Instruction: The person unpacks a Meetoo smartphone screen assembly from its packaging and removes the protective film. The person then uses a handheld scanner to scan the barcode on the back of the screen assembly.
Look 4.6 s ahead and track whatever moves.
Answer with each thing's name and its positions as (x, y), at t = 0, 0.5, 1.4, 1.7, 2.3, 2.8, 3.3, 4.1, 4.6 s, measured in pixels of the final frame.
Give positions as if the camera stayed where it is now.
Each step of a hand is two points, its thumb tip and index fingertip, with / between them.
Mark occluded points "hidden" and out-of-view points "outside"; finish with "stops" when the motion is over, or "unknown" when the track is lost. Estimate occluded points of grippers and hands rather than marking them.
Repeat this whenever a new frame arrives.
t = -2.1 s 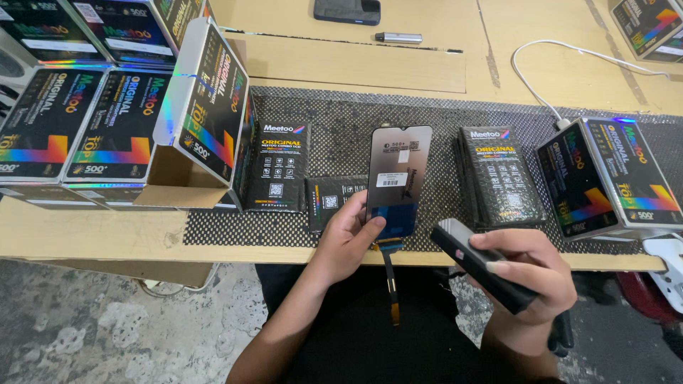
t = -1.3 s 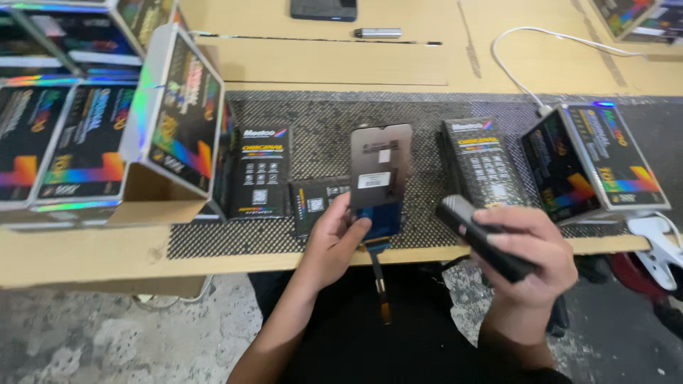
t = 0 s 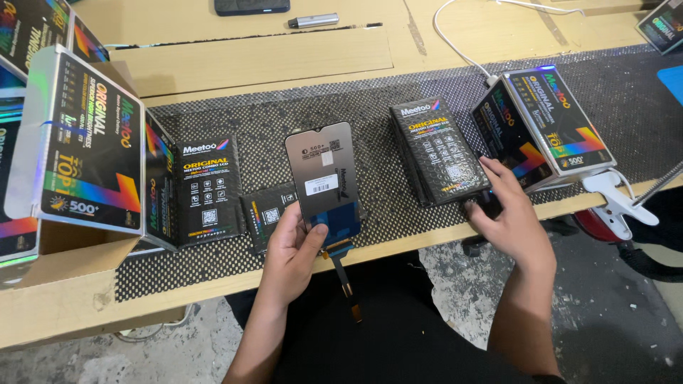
phone screen assembly with flex cable: (324, 183) (325, 183) (323, 185) (322, 182) (319, 175) (324, 172) (374, 169) (421, 183) (466, 171)
black Meetoo bubble pouch: (272, 214) (272, 214) (272, 214) (272, 214) (272, 214) (272, 214) (272, 214) (308, 208) (311, 209)
left hand: (323, 221)/(323, 188) (324, 223)/(323, 191) (324, 224)/(323, 190) (322, 223)/(318, 189) (320, 217)/(318, 186) (345, 239)/(329, 195) (345, 231)/(350, 197) (315, 244)/(294, 175) (315, 246)/(289, 176)
right hand: (469, 208)/(475, 163) (437, 212)/(513, 150) (415, 202)/(463, 159) (427, 217)/(450, 193) (348, 273)/(352, 265) (359, 251)/(353, 229) (363, 240)/(377, 181) (394, 224)/(409, 190) (439, 216)/(464, 172)

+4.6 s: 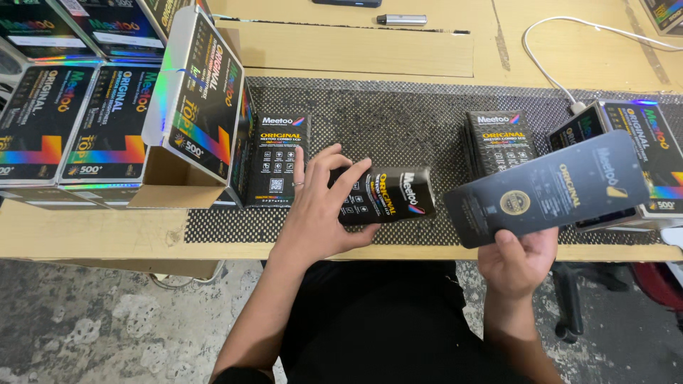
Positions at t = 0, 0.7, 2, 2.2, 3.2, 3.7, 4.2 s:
phone screen assembly with flex cable: (544, 190) (515, 167) hidden hidden hidden hidden hidden
black Meetoo bubble pouch: (382, 195) (387, 196) (410, 185) (432, 175) (524, 153) (516, 161) (516, 161)
left hand: (374, 231)/(369, 160) (387, 236)/(370, 160) (410, 229)/(375, 153) (437, 229)/(395, 149) (484, 227)/(509, 185) (481, 231)/(496, 182) (370, 196)/(342, 162)
right hand: (505, 229)/(542, 191) (462, 214)/(480, 174) (383, 269)/(396, 205) (399, 258)/(396, 241) (548, 182)/(543, 168) (549, 183)/(556, 169) (509, 223)/(497, 218)

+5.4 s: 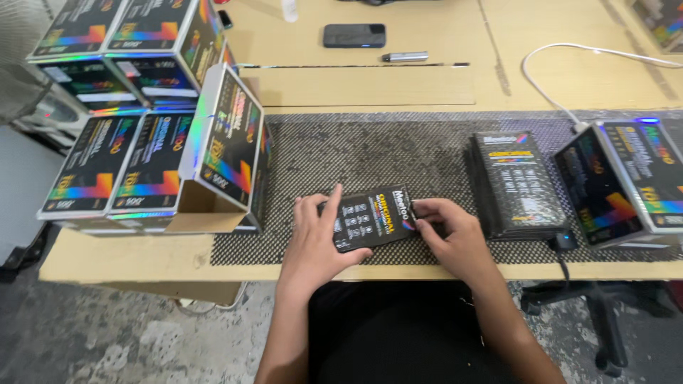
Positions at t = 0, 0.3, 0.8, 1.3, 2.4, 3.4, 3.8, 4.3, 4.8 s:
black Meetoo bubble pouch: (369, 219) (370, 221) (373, 226) (378, 238) (345, 198) (315, 191) (310, 191) (313, 197) (313, 197)
phone screen assembly with flex cable: hidden hidden hidden hidden (501, 196) (481, 206) (469, 208) (441, 238) (406, 139)
left hand: (368, 257)/(337, 187) (365, 260)/(336, 189) (361, 264)/(344, 200) (366, 270)/(357, 207) (352, 228)/(324, 212) (334, 224)/(325, 203) (337, 221)/(326, 208) (407, 256)/(421, 251) (385, 180)/(399, 163)
right hand: (419, 221)/(416, 203) (420, 225)/(420, 201) (421, 238)/(422, 199) (416, 258)/(431, 186) (565, 213)/(610, 184) (545, 215)/(585, 183) (534, 214)/(571, 180) (473, 185)/(498, 144) (415, 213)/(406, 195)

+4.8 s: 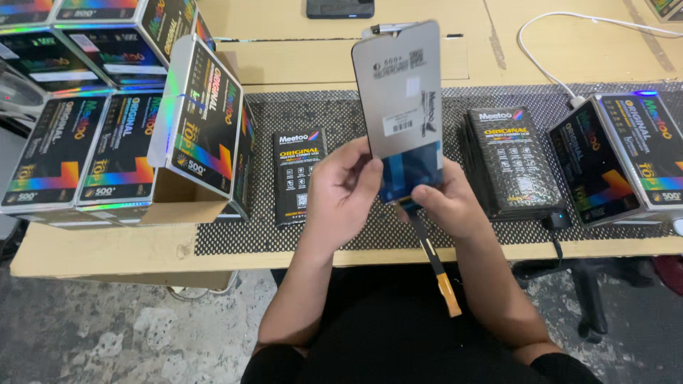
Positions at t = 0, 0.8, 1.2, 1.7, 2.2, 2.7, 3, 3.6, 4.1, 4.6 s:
left hand: (378, 158)/(393, 138) (375, 148)/(387, 127) (381, 147)/(393, 125) (382, 153)/(394, 131) (379, 151)/(391, 128) (378, 154)/(390, 131) (376, 158)/(387, 138) (392, 169)/(391, 136) (385, 162)/(382, 130) (387, 163)/(382, 129)
right hand: (411, 193)/(401, 174) (390, 211)/(389, 218) (390, 218)/(390, 218) (390, 218)/(390, 219) (395, 212)/(390, 216) (397, 211)/(390, 215) (397, 207)/(390, 216) (418, 202)/(391, 195) (404, 204)/(385, 208) (381, 215)/(386, 227)

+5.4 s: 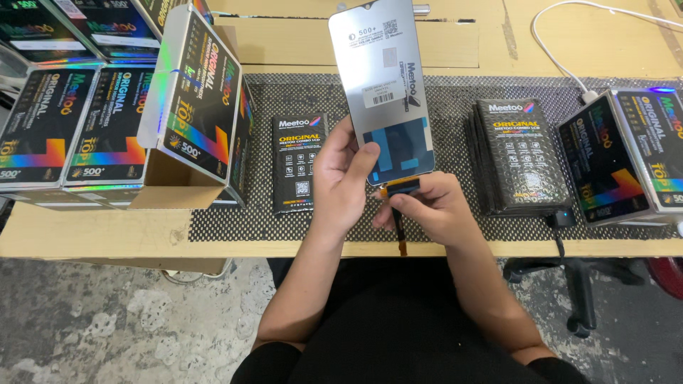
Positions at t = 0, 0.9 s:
right hand: (386, 202)/(380, 212) (393, 253)/(386, 248)

